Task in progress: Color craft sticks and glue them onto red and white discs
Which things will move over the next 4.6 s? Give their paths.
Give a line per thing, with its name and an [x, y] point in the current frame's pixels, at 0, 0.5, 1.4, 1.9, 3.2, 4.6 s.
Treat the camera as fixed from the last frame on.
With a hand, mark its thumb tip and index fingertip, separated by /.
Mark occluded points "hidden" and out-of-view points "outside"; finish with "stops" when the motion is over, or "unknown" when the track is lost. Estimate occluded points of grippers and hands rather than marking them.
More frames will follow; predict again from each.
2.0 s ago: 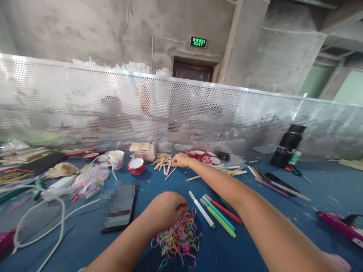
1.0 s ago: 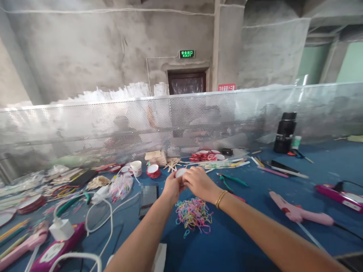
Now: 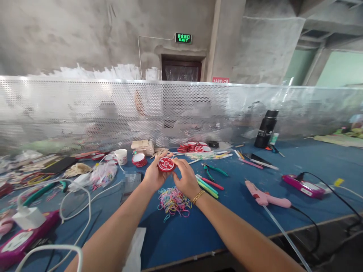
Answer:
stack of red and white discs: [166, 164] [168, 166] [169, 170] [167, 174] [166, 172] [165, 171]
left hand: [160, 154]/[167, 152] [164, 155]/[171, 155] [167, 158]/[171, 160] [168, 161]/[170, 164] [163, 158]/[168, 163] [161, 160]/[167, 164]
right hand: [175, 173]/[170, 160] [170, 175]/[170, 163] [170, 178]/[171, 170] [166, 183]/[168, 173] [170, 177]/[168, 176] [165, 179]/[166, 180]

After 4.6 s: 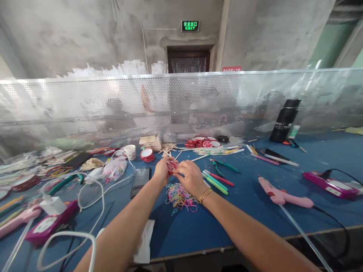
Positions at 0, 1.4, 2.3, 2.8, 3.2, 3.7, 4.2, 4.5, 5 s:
stack of red and white discs: [172, 165] [173, 166] [181, 163] [180, 166] [182, 171] stops
left hand: [168, 155]/[174, 158] [168, 155]/[174, 158] [178, 154]/[180, 158] [175, 164]/[176, 165] [176, 172]/[178, 168] [173, 175]/[175, 175] [175, 174]/[175, 172] [178, 168]/[178, 170] [189, 167]/[187, 168]
right hand: [172, 174]/[173, 175] [175, 175]/[175, 171] [187, 161]/[188, 158] [180, 175]/[183, 161] [185, 174]/[184, 166] [185, 173]/[183, 170] [186, 175]/[185, 177] [188, 183]/[188, 183] [185, 166]/[185, 169]

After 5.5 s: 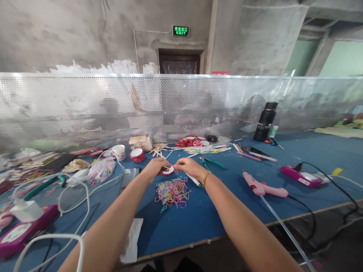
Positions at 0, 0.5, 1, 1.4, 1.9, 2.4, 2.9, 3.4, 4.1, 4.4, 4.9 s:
left hand: [170, 164]/[169, 165] [175, 178]/[175, 176] [176, 183]/[173, 184] [172, 175]/[169, 175] [170, 161]/[169, 162] [175, 172]/[171, 176] [185, 172]/[182, 174] [185, 179]/[184, 185] [174, 160]/[173, 161] [171, 159]/[170, 162] [174, 164]/[170, 168]
right hand: [173, 167]/[176, 170] [173, 168]/[177, 171] [175, 161]/[177, 164] [177, 156]/[179, 158] [188, 150]/[191, 152] [179, 152]/[183, 157] [175, 156]/[180, 160] [177, 156]/[179, 160] [173, 157]/[176, 161] [171, 158]/[175, 163] [180, 153]/[179, 151]

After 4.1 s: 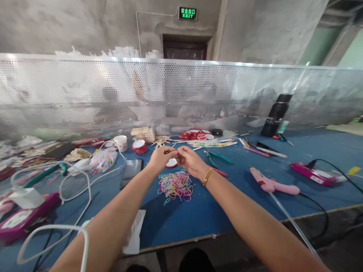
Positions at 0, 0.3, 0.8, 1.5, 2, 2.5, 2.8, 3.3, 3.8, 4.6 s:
stack of red and white discs: [171, 162] [171, 162] [171, 162] [171, 163] [170, 154] [174, 155] [173, 158] stops
left hand: [177, 151]/[176, 153] [175, 151]/[173, 154] [177, 155]/[173, 160] [170, 159]/[167, 157] [172, 157]/[171, 153] [176, 156]/[174, 153] [176, 154]/[174, 154] [177, 159]/[174, 155] [174, 155]/[174, 155] [174, 153]/[173, 154]
right hand: [177, 148]/[179, 152] [175, 149]/[178, 154] [185, 144]/[183, 142] [175, 154]/[176, 140] [172, 166]/[175, 143] [171, 166]/[174, 146] [170, 169]/[171, 150] [170, 172]/[170, 153] [169, 173]/[170, 153] [172, 171]/[171, 152]

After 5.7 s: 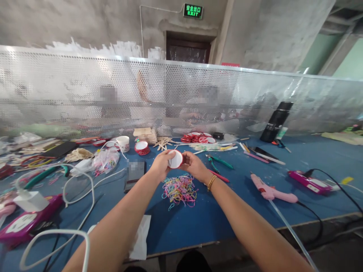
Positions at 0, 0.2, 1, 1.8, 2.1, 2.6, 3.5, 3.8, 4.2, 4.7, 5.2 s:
stack of red and white discs: [175, 159] [173, 157] [175, 160] [178, 169] [179, 168] [180, 165] [176, 163] [176, 164] [176, 164] [176, 160] [177, 160]
left hand: [178, 152]/[176, 153] [176, 150]/[174, 151] [176, 155]/[175, 156] [179, 160]/[180, 162] [179, 160]/[181, 162] [177, 154]/[179, 156] [176, 159]/[176, 158] [176, 160]/[176, 159] [176, 159]/[176, 158] [175, 154]/[177, 153] [176, 155]/[178, 153]
right hand: [177, 168]/[179, 159] [177, 166]/[179, 162] [184, 155]/[183, 160] [180, 163]/[181, 164] [180, 162]/[183, 165] [184, 159]/[186, 162] [178, 170]/[177, 159] [177, 172]/[177, 160] [177, 173]/[177, 159] [178, 175]/[177, 171] [179, 181]/[176, 181]

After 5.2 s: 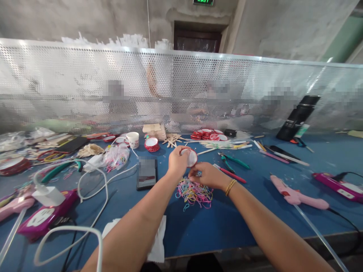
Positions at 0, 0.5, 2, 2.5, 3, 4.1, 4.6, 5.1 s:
stack of red and white discs: [190, 157] [187, 156] [197, 165] [197, 165] [197, 164] [188, 156] [194, 160] [194, 161]
thin light-colored rubber band: hidden hidden [198, 156] [197, 155] [197, 155] [199, 161] [194, 167] hidden
left hand: [189, 151]/[190, 150] [185, 149]/[187, 148] [197, 160]/[198, 160] [197, 158]/[199, 159] [197, 158]/[198, 160] [188, 154]/[185, 146] [194, 156]/[194, 152] [195, 157]/[194, 153]
right hand: [192, 179]/[189, 179] [193, 174]/[190, 174] [199, 157]/[202, 162] [199, 156]/[202, 161] [199, 155]/[201, 160] [191, 175]/[195, 145] [189, 176]/[192, 150] [190, 175]/[193, 152]

